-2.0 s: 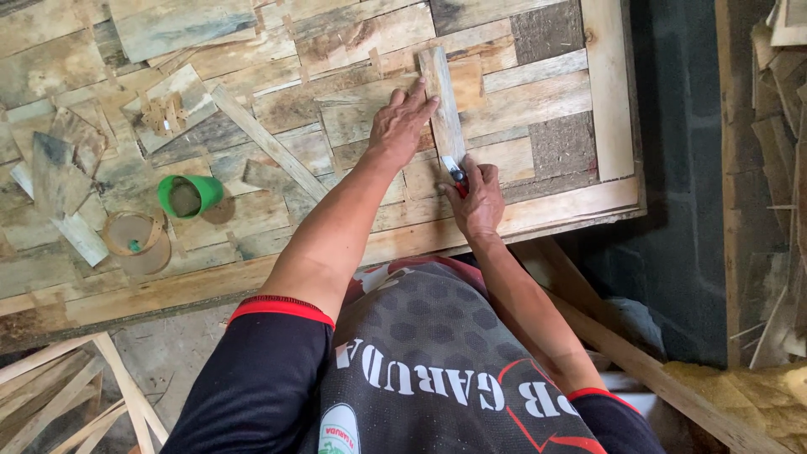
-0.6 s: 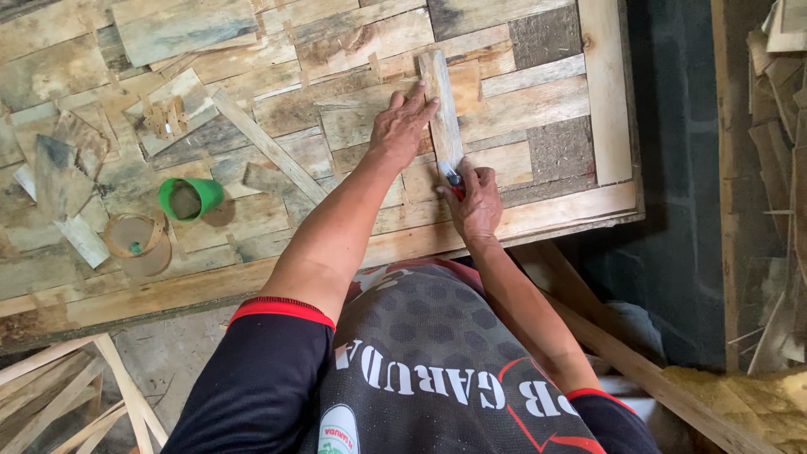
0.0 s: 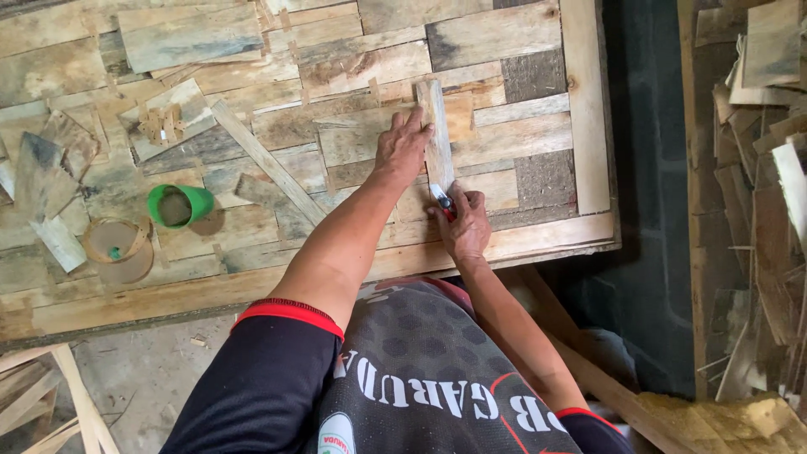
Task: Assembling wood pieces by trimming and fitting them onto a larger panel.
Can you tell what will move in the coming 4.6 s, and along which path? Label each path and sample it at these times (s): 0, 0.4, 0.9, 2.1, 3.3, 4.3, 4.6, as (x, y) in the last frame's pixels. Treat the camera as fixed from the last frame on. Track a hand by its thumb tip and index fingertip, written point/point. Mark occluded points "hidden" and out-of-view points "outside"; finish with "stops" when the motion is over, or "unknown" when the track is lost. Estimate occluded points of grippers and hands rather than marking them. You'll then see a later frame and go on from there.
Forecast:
red utility knife: (446, 207) (463, 201) (458, 142) (444, 126) (455, 146) (450, 120) (454, 142)
left hand: (415, 144)/(431, 127) (427, 160)/(424, 131) (426, 136)/(425, 135) stops
right hand: (432, 210)/(454, 184) (446, 198)/(461, 193) (453, 148)/(466, 120) (452, 136)/(444, 127) (461, 159)/(459, 140) (466, 126)/(461, 128) (466, 151)/(459, 146)

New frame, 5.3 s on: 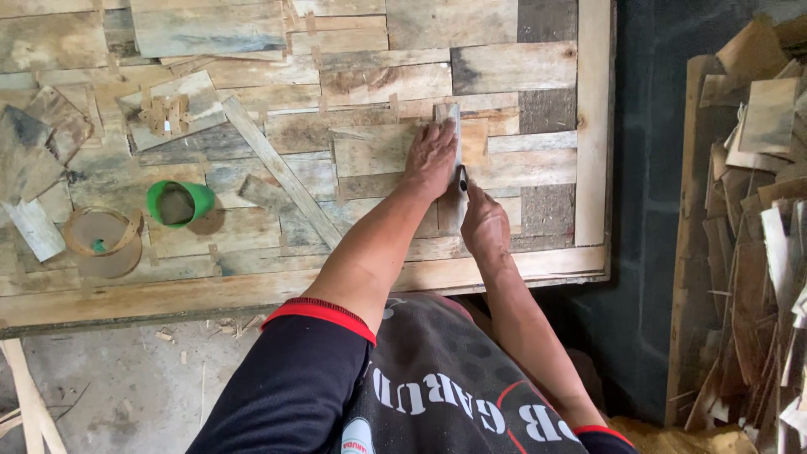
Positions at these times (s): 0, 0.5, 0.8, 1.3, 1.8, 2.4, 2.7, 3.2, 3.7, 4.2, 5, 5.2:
red utility knife: (464, 183) (476, 144) (470, 136) (468, 131) (469, 169) (461, 183) (461, 190) (472, 168) (463, 138) (463, 138) (462, 172) (464, 172)
right hand: (473, 202)/(472, 182) (480, 153)/(479, 135) (476, 147)/(471, 136) (478, 136)/(473, 137) (481, 182)/(473, 172) (474, 198)/(468, 183) (470, 209)/(466, 188) (478, 179)/(476, 161) (469, 154)/(468, 137) (477, 148)/(478, 144) (476, 189)/(466, 174) (475, 187)/(470, 172)

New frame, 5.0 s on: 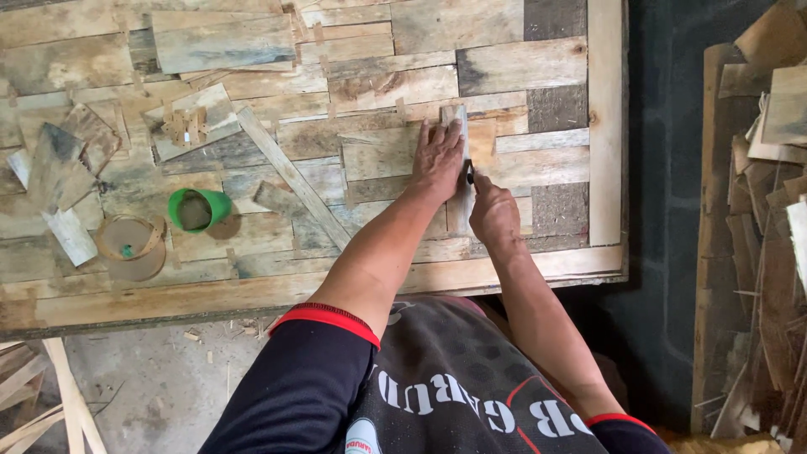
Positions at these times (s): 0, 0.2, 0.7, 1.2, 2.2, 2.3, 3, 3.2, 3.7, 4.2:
red utility knife: (470, 175) (472, 176) (470, 181) (491, 191) (549, 200) (560, 206) stops
short gray wooden straightedge strip: (460, 170) (461, 170) (460, 170) (457, 166) (529, 170) (541, 177) (546, 170) stops
wide tan veneer piece: (414, 150) (414, 150) (414, 150) (414, 150) (429, 145) (429, 147) (445, 196) (438, 206) (416, 218) (416, 208)
left hand: (449, 170)/(458, 135) (448, 173)/(461, 134) (449, 171)/(461, 134) (446, 173)/(460, 132) (421, 178)/(413, 114) (419, 178)/(414, 113) (425, 232)/(422, 165) (419, 243)/(411, 186) (397, 264)/(373, 204) (353, 233)/(348, 221)
right hand: (484, 192)/(475, 177) (483, 190)/(478, 175) (483, 200)/(478, 180) (494, 215)/(487, 184) (531, 218)/(534, 211) (539, 223)/(544, 214) (524, 177)/(515, 189) (512, 185)/(497, 192) (462, 225)/(460, 208) (470, 208)/(471, 198)

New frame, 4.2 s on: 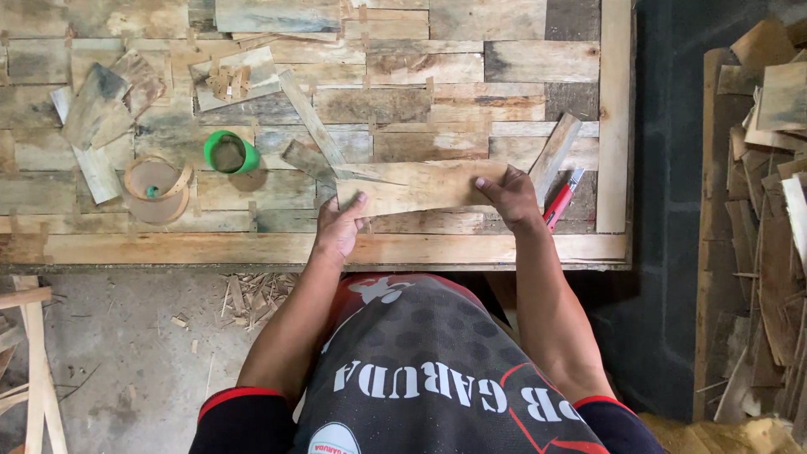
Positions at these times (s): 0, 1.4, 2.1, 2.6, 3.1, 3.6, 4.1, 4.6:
wide tan veneer piece: (422, 187) (418, 192) (414, 184) (418, 191) (413, 198) stops
left hand: (363, 195)/(358, 186) (357, 184)/(359, 175) (346, 165)/(329, 155) (436, 167)/(431, 166) (429, 174)/(427, 175) (429, 168)/(427, 167) (418, 164)/(418, 166) (419, 160)/(413, 166)
right hand: (477, 180)/(479, 172) (473, 170)/(479, 162) (477, 170)/(470, 169) (466, 173)/(460, 168) (451, 179)/(446, 172) (439, 170)/(443, 168) (450, 180)/(451, 177) (462, 164)/(465, 156)

